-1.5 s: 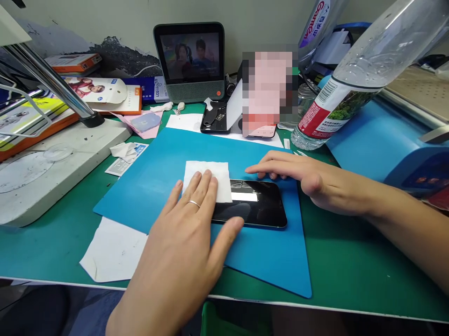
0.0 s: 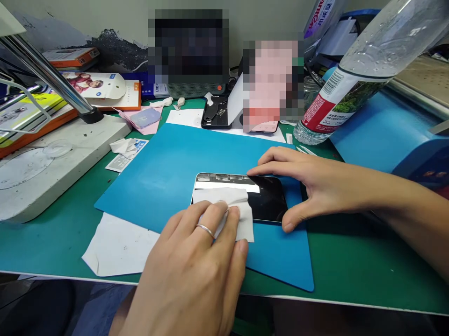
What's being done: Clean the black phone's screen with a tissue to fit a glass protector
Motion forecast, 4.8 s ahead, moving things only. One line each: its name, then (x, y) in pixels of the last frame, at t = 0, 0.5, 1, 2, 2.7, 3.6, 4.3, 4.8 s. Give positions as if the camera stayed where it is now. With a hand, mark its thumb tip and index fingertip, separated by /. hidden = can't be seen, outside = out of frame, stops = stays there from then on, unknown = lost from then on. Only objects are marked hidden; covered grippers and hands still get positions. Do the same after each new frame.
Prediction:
white tissue: (226, 207) (226, 189) (228, 186) (177, 183) (188, 191) hidden (192, 197) (192, 195)
black-rimmed glass screen protector: (241, 193) (241, 193) (241, 193) (241, 193) (241, 193) (213, 193) (211, 196) (209, 196)
left hand: (236, 241)/(244, 208) (251, 223)/(238, 183) (239, 208)/(245, 185) (167, 185)/(181, 188) (191, 195)/(197, 189) (174, 189)/(186, 199) (207, 204)/(193, 194) (206, 206)/(193, 197)
right hand: (279, 229)/(243, 174) (278, 228)/(244, 174) (276, 225)/(244, 162) (275, 209)/(250, 171) (201, 169)/(194, 173) (195, 167)/(193, 177) (185, 168)/(193, 177) (182, 168)/(191, 175)

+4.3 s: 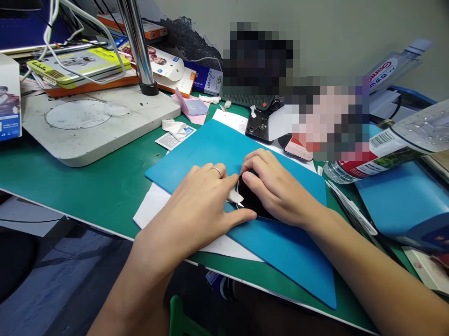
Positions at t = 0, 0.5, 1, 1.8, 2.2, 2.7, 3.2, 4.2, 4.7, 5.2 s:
white tissue: (235, 197) (235, 196) (235, 196) (230, 194) (234, 196) (232, 196) (232, 195) (230, 198) (221, 190) (237, 184)
black-rimmed glass screen protector: (258, 203) (259, 202) (259, 202) (273, 198) (272, 193) (270, 193) (273, 195) (273, 169) (277, 174) (277, 174)
left hand: (251, 209)/(236, 194) (248, 210)/(235, 197) (249, 211)/(239, 187) (262, 197)/(242, 187) (266, 200)/(243, 182) (259, 207)/(244, 185) (259, 207)/(243, 180) (229, 189)/(228, 197) (221, 186)/(209, 189) (232, 177)/(228, 181)
right hand: (244, 171)/(244, 180) (246, 170)/(244, 178) (249, 169)/(244, 179) (302, 233)/(275, 181) (326, 179)/(308, 184) (299, 219)/(283, 184) (306, 200)/(288, 186) (299, 176)/(284, 158) (310, 207)/(309, 197) (344, 178)/(313, 207)

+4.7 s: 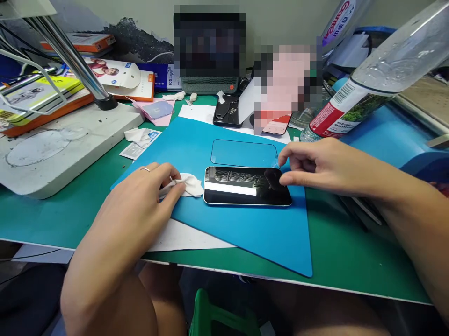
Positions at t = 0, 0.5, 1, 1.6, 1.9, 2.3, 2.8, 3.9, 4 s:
white tissue: (188, 185) (200, 176) (240, 174) (299, 188) (280, 181) (254, 174) (219, 180) (283, 193) (282, 194)
left hand: (185, 181)/(178, 187) (190, 170)/(192, 174) (271, 216)/(247, 172) (377, 256)/(298, 185) (359, 231)/(290, 178) (299, 214)/(260, 171) (236, 225)/(226, 183) (370, 247)/(299, 187) (365, 246)/(297, 187)
right hand: (274, 181)/(282, 170) (293, 143)/(286, 179) (307, 142)/(281, 177) (315, 139)/(283, 176) (315, 139)/(285, 178) (318, 139)/(282, 177) (313, 142)/(281, 178) (317, 143)/(283, 179) (317, 143)/(281, 178)

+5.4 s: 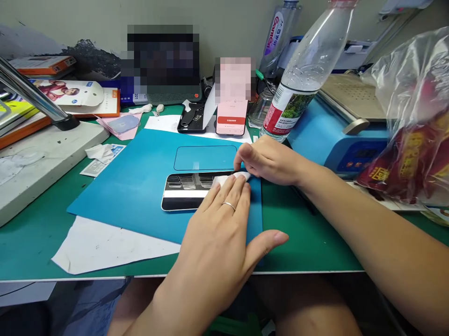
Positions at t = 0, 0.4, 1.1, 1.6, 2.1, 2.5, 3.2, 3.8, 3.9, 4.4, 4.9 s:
white tissue: (230, 180) (167, 175) (219, 193) (221, 178) (167, 176) (149, 200) (220, 189) (194, 172) (183, 173) (157, 191) (210, 205)
left hand: (286, 233)/(249, 183) (202, 210)/(187, 171) (278, 261)/(247, 196) (277, 218)/(243, 175) (189, 212)/(178, 173) (185, 248)/(177, 198) (279, 223)/(253, 187) (233, 197)/(212, 167) (216, 195)/(199, 167) (205, 226)/(182, 186) (288, 266)/(240, 202)
right hand: (238, 145)/(245, 176) (236, 150)/(238, 174) (234, 148)/(237, 175) (239, 144)/(235, 175) (237, 144)/(233, 175) (237, 209)/(236, 174) (242, 198)/(237, 176) (241, 208)/(235, 174) stops

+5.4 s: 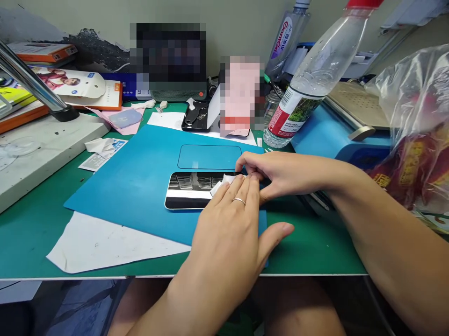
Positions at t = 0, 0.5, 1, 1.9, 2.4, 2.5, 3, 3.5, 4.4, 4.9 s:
white tissue: (224, 184) (174, 177) (172, 211) (204, 193) (227, 187) (236, 188) (233, 181) (183, 180) (189, 198) (234, 183)
left hand: (291, 219)/(257, 176) (199, 200)/(186, 169) (221, 269)/(205, 209) (253, 240)/(227, 187) (274, 238)/(237, 184) (288, 246)/(249, 186) (291, 220)/(245, 172) (200, 200)/(194, 171) (222, 254)/(198, 197) (313, 239)/(250, 183)

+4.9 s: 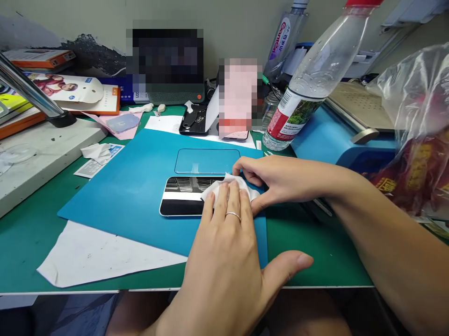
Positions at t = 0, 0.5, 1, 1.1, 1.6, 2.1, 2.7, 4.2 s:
white tissue: (230, 189) (235, 185) (197, 187) (190, 190) (172, 206) (175, 200) (211, 202) (189, 196)
left hand: (313, 251)/(247, 189) (276, 214)/(248, 179) (212, 203)/(209, 179) (201, 211)/(202, 182) (178, 232)/(184, 192) (179, 229)/(183, 193) (238, 241)/(221, 196) (217, 221)/(198, 188)

